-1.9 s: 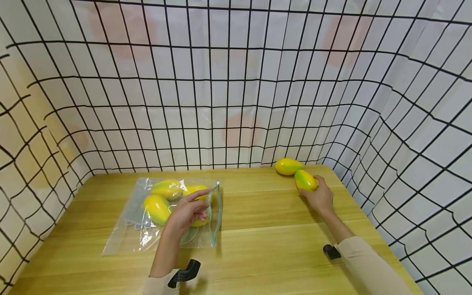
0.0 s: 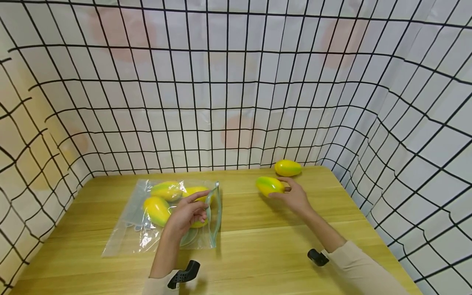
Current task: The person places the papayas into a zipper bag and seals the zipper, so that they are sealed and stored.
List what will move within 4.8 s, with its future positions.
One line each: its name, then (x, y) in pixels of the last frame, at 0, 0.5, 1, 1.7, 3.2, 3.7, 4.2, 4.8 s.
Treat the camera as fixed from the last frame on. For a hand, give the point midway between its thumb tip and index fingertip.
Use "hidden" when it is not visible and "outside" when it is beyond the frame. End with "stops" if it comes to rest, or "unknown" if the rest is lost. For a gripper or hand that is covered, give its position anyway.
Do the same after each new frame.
yellow-green papaya: (270, 186) (252, 192) (238, 198) (228, 201) (221, 201) (218, 201) (216, 200) (213, 200)
right hand: (277, 185) (261, 190) (246, 195) (236, 198) (231, 200) (227, 201) stops

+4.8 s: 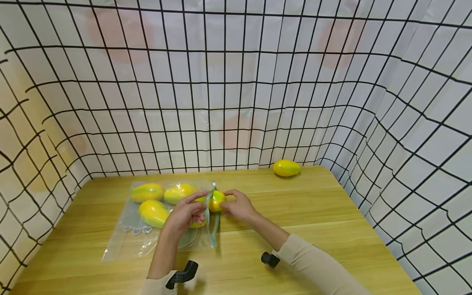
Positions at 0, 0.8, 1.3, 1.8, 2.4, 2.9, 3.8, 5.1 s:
yellow-green papaya: (212, 201) (210, 201) (208, 200) (206, 201) (205, 202) (204, 203) stops
right hand: (225, 199) (222, 198) (221, 199) (218, 203) (218, 204) (217, 202) (215, 205) (270, 176)

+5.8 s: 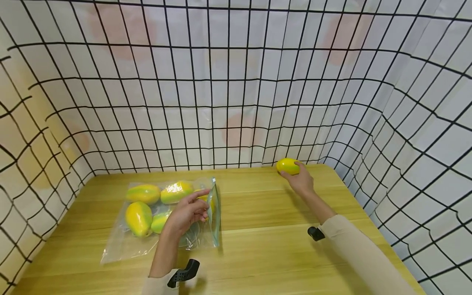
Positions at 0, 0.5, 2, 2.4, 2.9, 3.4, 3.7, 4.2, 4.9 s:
yellow-green papaya: (289, 166) (289, 166) (287, 166) (287, 166) (286, 167) (286, 168) (280, 169) (264, 176) (242, 196)
right hand: (292, 166) (293, 161) (287, 161) (287, 162) (288, 165) (288, 167) (283, 168) (267, 175) (247, 190)

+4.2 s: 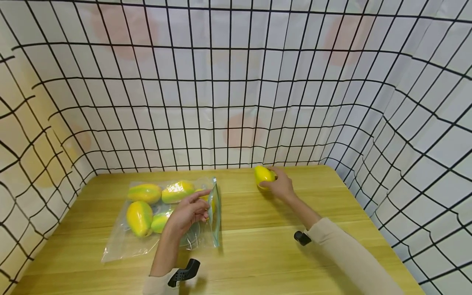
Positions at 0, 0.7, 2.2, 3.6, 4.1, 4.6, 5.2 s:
yellow-green papaya: (265, 176) (242, 196) (227, 221) (215, 224) (211, 225) (207, 226) (203, 228)
right hand: (267, 175) (248, 190) (231, 214) (228, 221) (223, 220) stops

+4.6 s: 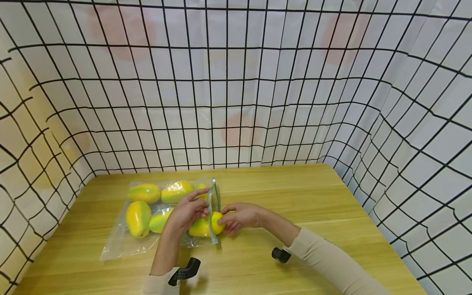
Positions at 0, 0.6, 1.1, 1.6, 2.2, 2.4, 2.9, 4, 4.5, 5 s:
yellow-green papaya: (206, 225) (203, 227) (201, 229) (198, 230) (196, 231) (195, 231) (192, 231) stops
right hand: (222, 220) (221, 220) (221, 220) (220, 220) (217, 223) (216, 223) (213, 223) (228, 208) stops

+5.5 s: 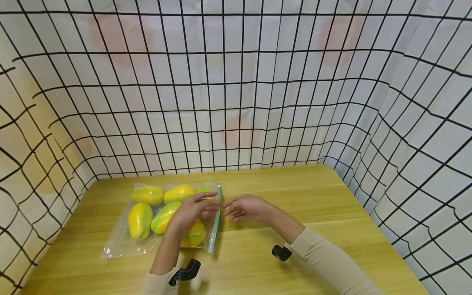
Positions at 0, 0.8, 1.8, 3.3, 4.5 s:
left hand: (218, 196) (221, 169) (218, 180) stops
right hand: (230, 207) (228, 197) (222, 186) (219, 184) (219, 187)

